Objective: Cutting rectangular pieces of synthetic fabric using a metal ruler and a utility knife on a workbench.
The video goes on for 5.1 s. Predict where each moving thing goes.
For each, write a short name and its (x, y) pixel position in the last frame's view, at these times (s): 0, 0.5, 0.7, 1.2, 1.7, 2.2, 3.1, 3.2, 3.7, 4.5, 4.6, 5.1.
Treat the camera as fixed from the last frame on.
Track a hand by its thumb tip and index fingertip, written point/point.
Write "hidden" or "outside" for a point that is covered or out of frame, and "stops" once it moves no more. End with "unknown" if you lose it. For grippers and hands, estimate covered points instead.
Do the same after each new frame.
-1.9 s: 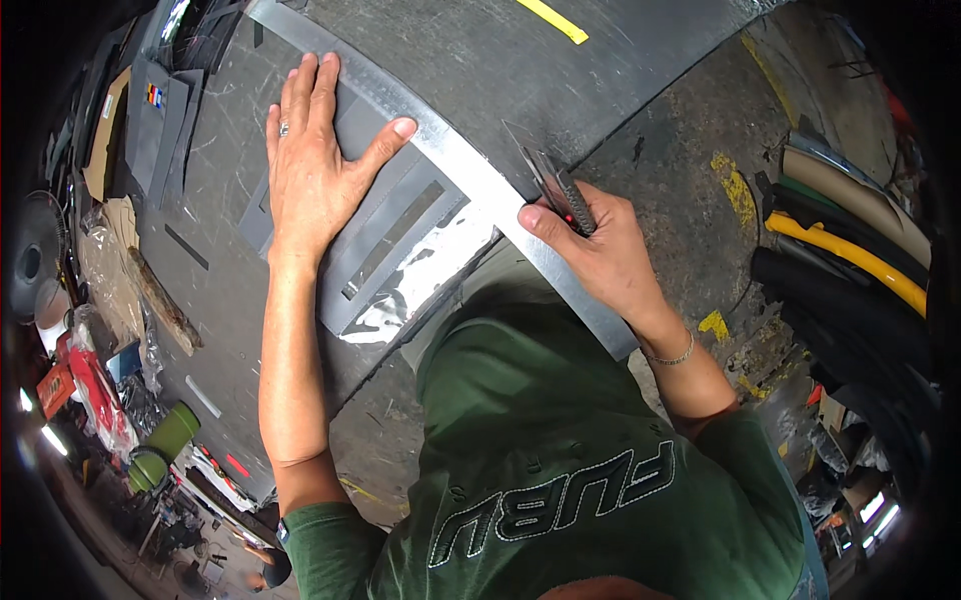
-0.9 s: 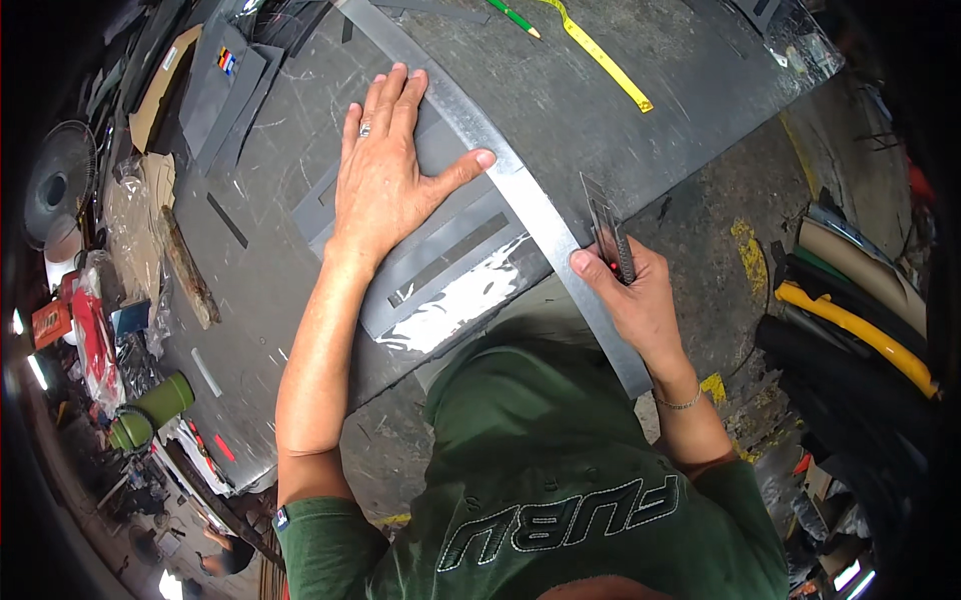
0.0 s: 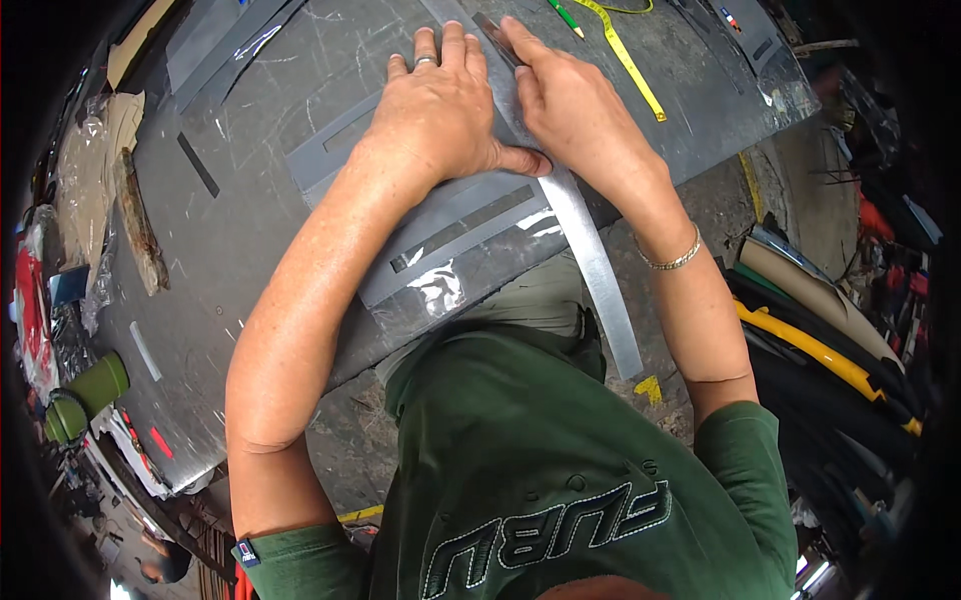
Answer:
long metal ruler: (544, 162) (553, 175) (555, 180) (561, 179) (545, 181) (698, 153) (594, 113) (577, 94) stops
utility knife: (503, 45) (517, 68) (539, 99) (611, 241) (614, 281) (777, 272) (642, 118) (644, 119) (654, 119) stops
slotted gray fabric panel with flag patch: (428, 180) (427, 188) (428, 194) (447, 200) (426, 189) (370, 184) (402, 196) (400, 202) (422, 264) (486, 203) (539, 95) outside
left hand: (535, 171)/(471, 35) (553, 191)/(512, 23) (549, 197)/(507, 33) (550, 211)/(523, 30) (488, 163)/(423, 36) (604, 236)/(593, 157) (330, 146)/(290, 113) (322, 167)/(289, 148) (344, 266)/(306, 226) (338, 314)/(299, 276) (338, 305)/(302, 271) (341, 298)/(309, 274)
right hand: (529, 70)/(512, 23) (540, 100)/(531, 29) (563, 147)/(551, 86) (633, 289)/(626, 220) (592, 305)/(612, 288) (730, 277)/(731, 255) (657, 153)/(672, 126) (649, 134)/(665, 108) (493, 320)/(490, 298) (554, 250)/(556, 179) (609, 162)/(615, 85) unknown

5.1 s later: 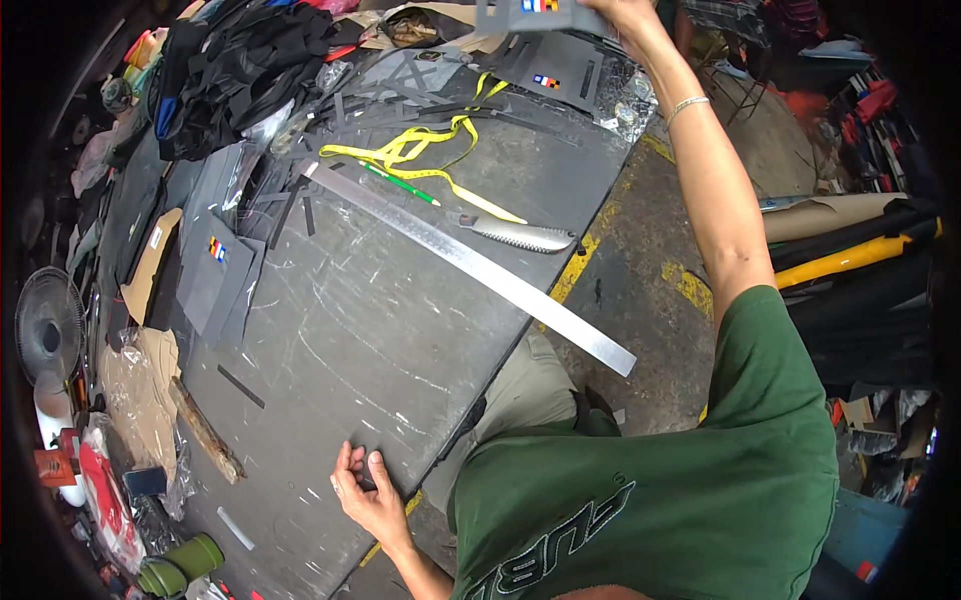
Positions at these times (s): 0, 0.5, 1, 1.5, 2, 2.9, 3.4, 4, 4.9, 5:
long metal ruler: (458, 255) (458, 255) (458, 255) (458, 255) (458, 255) (454, 252) (464, 263) (470, 259) (489, 288) (492, 289)
utility knife: (515, 234) (515, 234) (516, 231) (622, 256) (596, 299) (574, 304) (579, 314) (581, 299) (573, 333) (570, 331)
slotted gray fabric panel with flag patch: (541, 12) (556, 61) stops
gray fabric panel with flag patch: (215, 277) (215, 277) (217, 272) (217, 268) (215, 277) (220, 273) (219, 265) (330, 357) (361, 375) (384, 399)
gray fabric panel with flag patch: hidden hidden hidden hidden hidden hidden hidden (252, 363) (260, 345) (260, 345)
left hand: (378, 456)/(350, 445) (297, 416)/(284, 402) (244, 306)/(218, 294) (258, 296)/(206, 292) (267, 251)/(231, 244) (265, 239)/(227, 237) (248, 252)/(239, 243) (290, 428)/(291, 407) (433, 403)/(404, 350) (470, 436)/(444, 376)
right hand: outside (569, 139)/(568, 133) (528, 257)/(523, 216) (617, 265)/(628, 256) (602, 296)/(609, 284) (582, 311)/(592, 302) (587, 319)/(590, 304) (585, 306)/(597, 304) (572, 343)/(570, 341) (569, 343)/(570, 340)

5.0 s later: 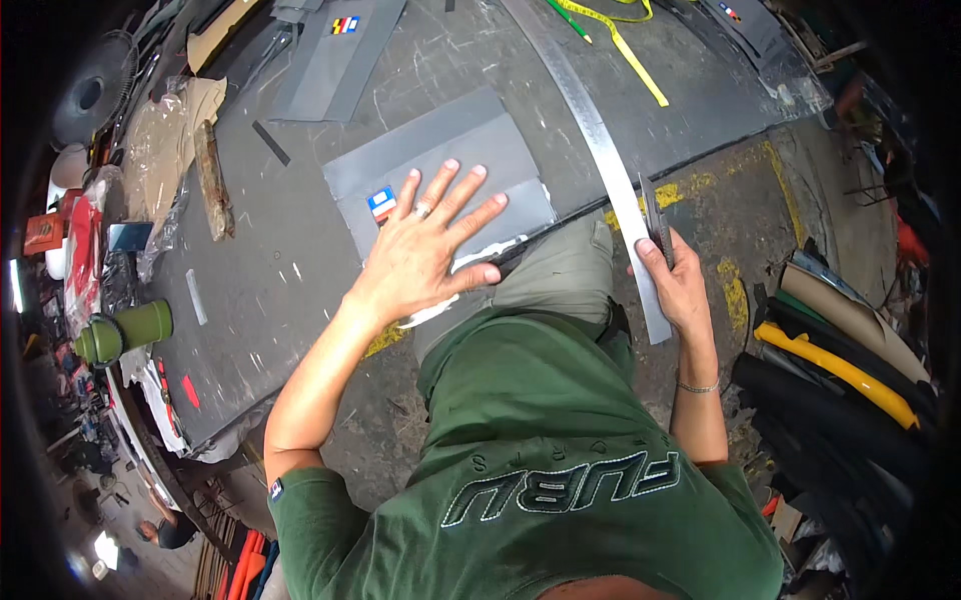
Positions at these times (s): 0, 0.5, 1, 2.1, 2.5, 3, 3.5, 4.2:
long metal ruler: (601, 142) (603, 150) (612, 165) (620, 171) (620, 150) (534, 170) (522, 167) (528, 177)
utility knife: (656, 225) (659, 229) (665, 228) (682, 236) (692, 276) (614, 289) (607, 290) (607, 231)
gray fabric panel with flag patch: (435, 187) (445, 193) (435, 193) (446, 204) (467, 173) (467, 180) (469, 177) (472, 184)
left hand: (501, 277)/(507, 200) (506, 286)/(511, 207) (509, 265)/(501, 189) (465, 266)/(412, 156) (484, 252)/(432, 123) (498, 220)/(434, 123) (511, 166)/(465, 89) (518, 171)/(473, 100)
right hand: (644, 240)/(641, 242) (644, 245)/(643, 248) (645, 242)/(645, 242) (653, 242)/(655, 253) (654, 264)/(651, 269) (594, 287)/(606, 285) (591, 288)/(604, 290) (584, 246)/(583, 239)

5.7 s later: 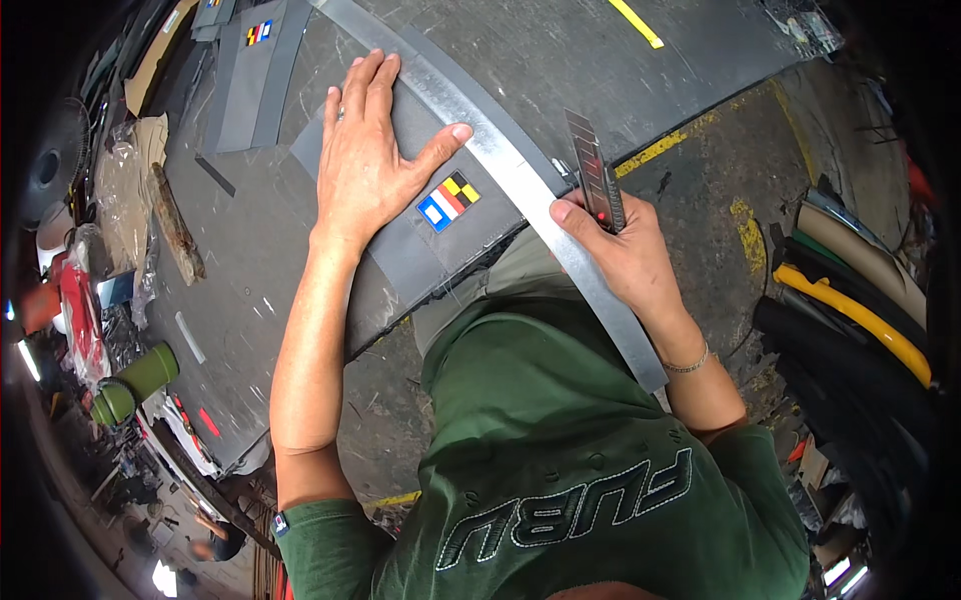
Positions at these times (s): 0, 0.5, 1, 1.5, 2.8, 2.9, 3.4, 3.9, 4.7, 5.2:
long metal ruler: (495, 153) (496, 152) (495, 161) (496, 159) (495, 154) (495, 154) (496, 154) (495, 151) (511, 171) (511, 169)

